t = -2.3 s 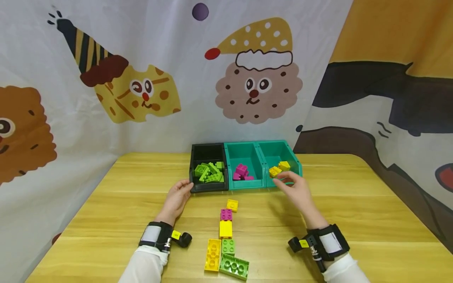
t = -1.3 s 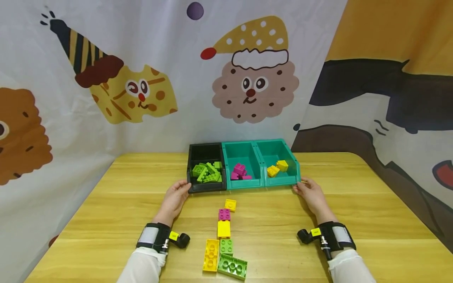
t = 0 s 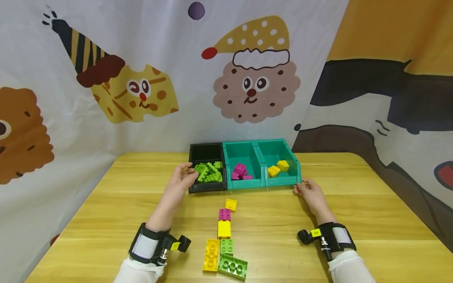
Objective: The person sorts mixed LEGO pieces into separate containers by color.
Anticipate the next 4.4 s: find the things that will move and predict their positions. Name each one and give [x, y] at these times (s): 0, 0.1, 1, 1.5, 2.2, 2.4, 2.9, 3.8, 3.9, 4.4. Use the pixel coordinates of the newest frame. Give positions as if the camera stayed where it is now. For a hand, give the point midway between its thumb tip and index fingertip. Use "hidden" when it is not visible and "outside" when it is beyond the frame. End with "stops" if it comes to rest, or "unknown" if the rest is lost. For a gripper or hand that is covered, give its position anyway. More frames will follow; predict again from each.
long flat yellow brick: [212, 255] [212, 255] [212, 255] [215, 256] [215, 255] [213, 257] [212, 258] [208, 244] [207, 238] [210, 230]
left hand: [196, 170] [205, 175] [221, 249] [221, 258] [224, 257] [224, 256] [223, 252] [214, 240] [212, 236] [214, 227]

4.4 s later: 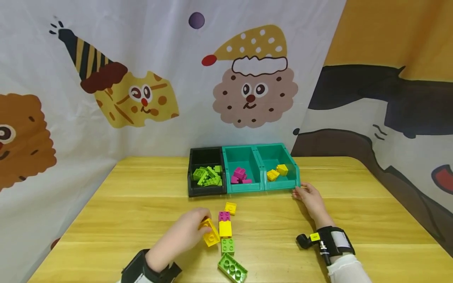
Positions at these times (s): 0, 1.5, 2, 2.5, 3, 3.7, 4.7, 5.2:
long flat yellow brick: [210, 233] [247, 178] [258, 167] [271, 168] [271, 169] [272, 170] [270, 169] [270, 175]
left hand: [214, 229] [248, 174] [260, 165] [275, 168] [280, 178] [280, 186] [280, 187] [271, 185]

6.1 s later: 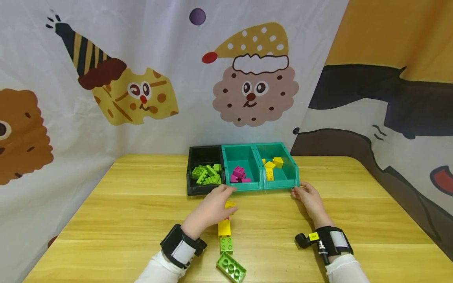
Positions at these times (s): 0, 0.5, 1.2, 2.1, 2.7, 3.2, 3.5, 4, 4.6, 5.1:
magenta square brick: [223, 214] [223, 214] [226, 214] [227, 217] [227, 218] [227, 209] [227, 207] [226, 194] [230, 173] [239, 172]
left hand: [240, 200] [237, 210] [237, 213] [236, 232] [235, 233] [234, 214] [233, 208] [233, 196] [234, 171] [245, 172]

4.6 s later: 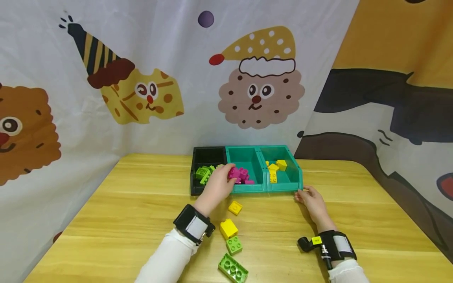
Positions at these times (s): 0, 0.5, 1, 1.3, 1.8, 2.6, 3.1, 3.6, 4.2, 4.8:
magenta square brick: [234, 174] [243, 173] [249, 177] stops
left hand: [238, 173] [249, 173] [253, 178] [253, 176] [251, 176] [245, 184] [243, 209] [239, 223] [237, 236] [238, 231]

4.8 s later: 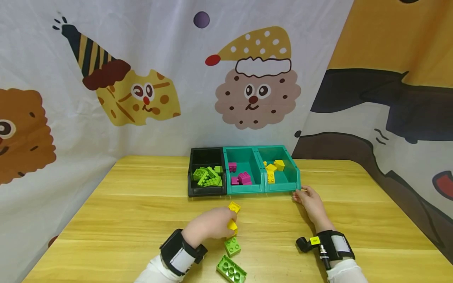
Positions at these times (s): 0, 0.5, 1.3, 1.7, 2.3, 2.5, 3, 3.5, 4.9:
tall yellow block: [232, 226] [233, 212] [237, 197] [252, 181] [267, 174] [270, 176] [276, 176] [279, 180] hidden
left hand: [236, 232] [239, 215] [245, 198] [259, 182] [272, 173] [274, 175] [277, 173] [278, 178] [280, 182]

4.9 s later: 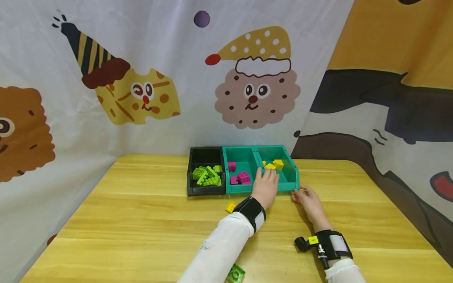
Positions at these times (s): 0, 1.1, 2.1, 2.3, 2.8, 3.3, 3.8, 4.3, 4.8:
small yellow square brick: [231, 208] [231, 208] [231, 208] [237, 209] [237, 210] [237, 208] [242, 190] [257, 164] [264, 163]
left hand: [280, 182] [261, 193] [243, 211] [244, 213] [242, 215] [242, 212] [248, 191] [262, 165] [267, 164]

